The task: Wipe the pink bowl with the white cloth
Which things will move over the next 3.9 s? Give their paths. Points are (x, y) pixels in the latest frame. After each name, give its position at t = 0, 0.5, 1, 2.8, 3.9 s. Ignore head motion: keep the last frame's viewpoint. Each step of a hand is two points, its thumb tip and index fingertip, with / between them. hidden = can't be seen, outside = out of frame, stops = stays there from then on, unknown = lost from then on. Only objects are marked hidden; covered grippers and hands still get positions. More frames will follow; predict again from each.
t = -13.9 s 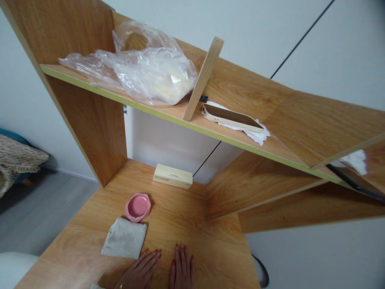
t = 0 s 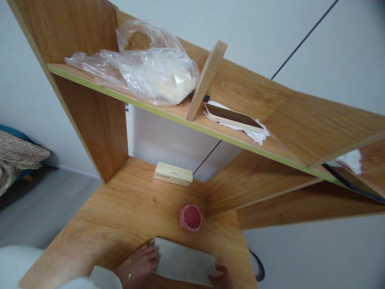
white cloth: (183, 262) (184, 261) (183, 260) (188, 248) (188, 250)
left hand: (148, 275)/(154, 274) (170, 279)/(182, 272) (166, 283)/(182, 269) (155, 247)/(159, 231) (142, 243)/(150, 226)

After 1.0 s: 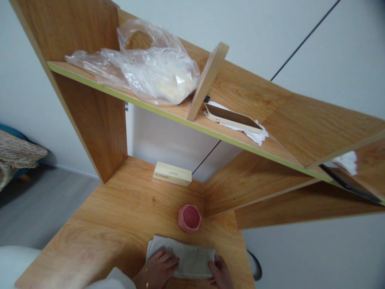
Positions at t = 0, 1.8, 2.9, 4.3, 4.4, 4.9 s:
white cloth: (182, 259) (186, 248) stops
left hand: (164, 283)/(181, 269) (154, 247)/(158, 231) (141, 242)/(149, 226) stops

